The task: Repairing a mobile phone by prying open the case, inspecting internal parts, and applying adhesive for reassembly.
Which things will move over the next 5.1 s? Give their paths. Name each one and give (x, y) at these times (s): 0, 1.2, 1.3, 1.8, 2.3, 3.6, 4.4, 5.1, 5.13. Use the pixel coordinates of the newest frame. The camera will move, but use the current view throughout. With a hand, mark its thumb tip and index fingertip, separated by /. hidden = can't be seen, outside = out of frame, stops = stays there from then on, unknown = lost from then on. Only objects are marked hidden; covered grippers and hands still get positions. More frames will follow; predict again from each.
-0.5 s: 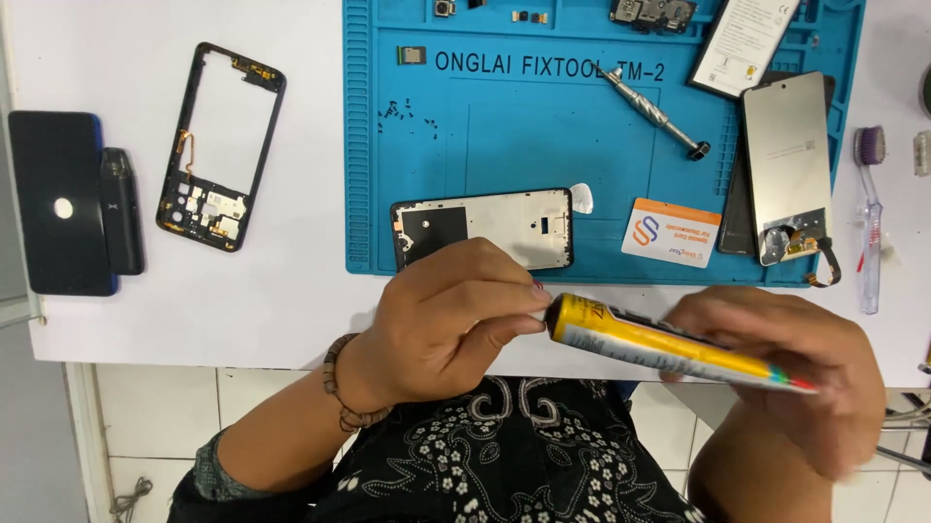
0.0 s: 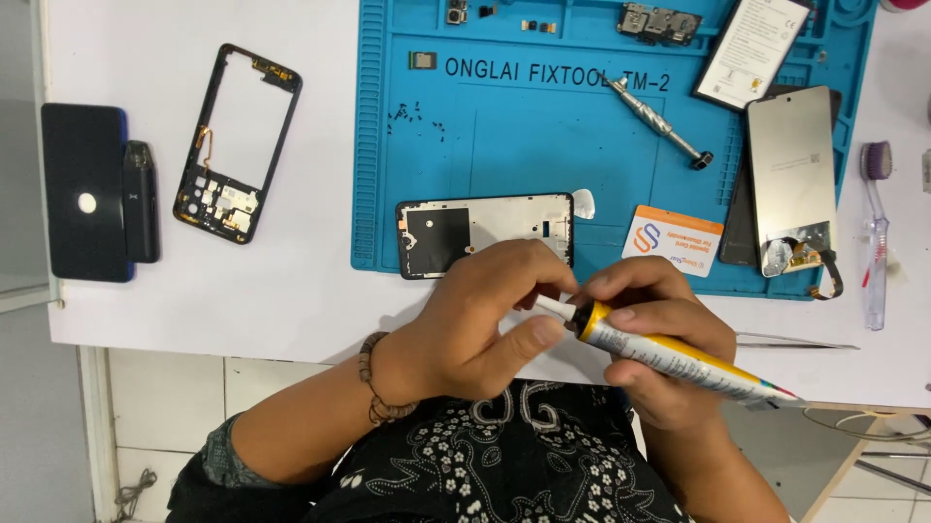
yellow and silver glue tube: (678, 357) (779, 299) (778, 296) (868, 325) (825, 370) (756, 361) (684, 325) (514, 214) (513, 215)
phone chassis with black and silver plate: (486, 235) (484, 238) (486, 239) (507, 375) (533, 367) (535, 367) (507, 338) (432, 250) (431, 250)
small white glue cap: (554, 307) (514, 82) stops
left hand: (556, 325)/(573, 294) (432, 286)/(431, 200) (441, 288)/(436, 196) (435, 409)/(538, 233) (476, 294)/(584, 231) (476, 317)/(579, 238) (452, 286)/(533, 209) (427, 210)/(430, 148) (429, 210)/(431, 148)
right hand: (615, 371)/(613, 322) (760, 306)/(752, 263) (757, 307)/(749, 263) (830, 323)/(831, 273) (711, 354)/(729, 290) (662, 333)/(694, 284) (600, 294)/(647, 243) (474, 199)/(473, 162) (474, 198)/(474, 162)

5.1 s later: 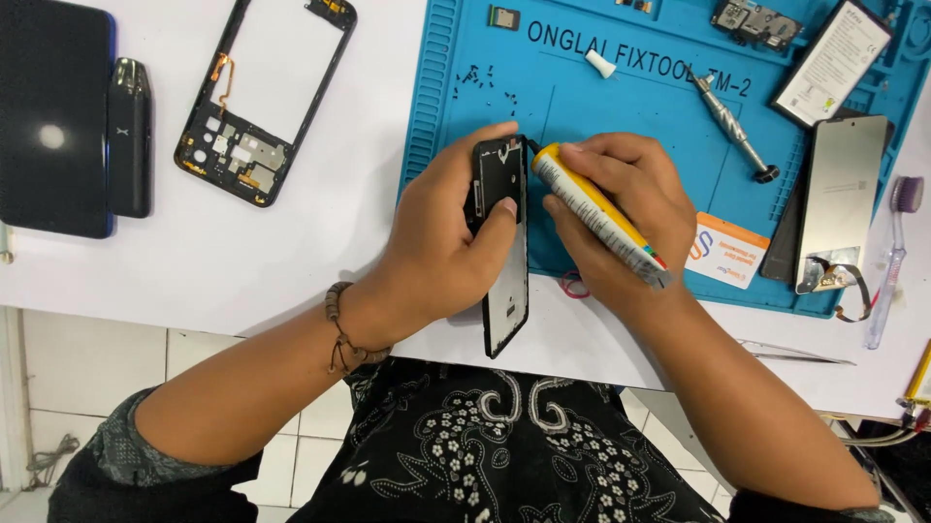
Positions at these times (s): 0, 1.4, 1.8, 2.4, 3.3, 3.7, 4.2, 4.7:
yellow and silver glue tube: (601, 215) (606, 219) (605, 239) (617, 227) (612, 256) (612, 282) (612, 317) (613, 348)
left hand: (506, 199)/(514, 128) (506, 193)/(512, 133) (509, 190)/(512, 130) (510, 191)/(513, 133) (507, 192)/(513, 136) (509, 188)/(518, 139) (506, 189)/(520, 152) (506, 192)/(522, 164)
right hand: (552, 190)/(569, 150) (552, 194)/(568, 171) (553, 215)/(567, 194) (563, 203)/(578, 180) (558, 232)/(572, 209) (558, 254)/(575, 234) (562, 290)/(572, 269) (564, 325)/(578, 303)

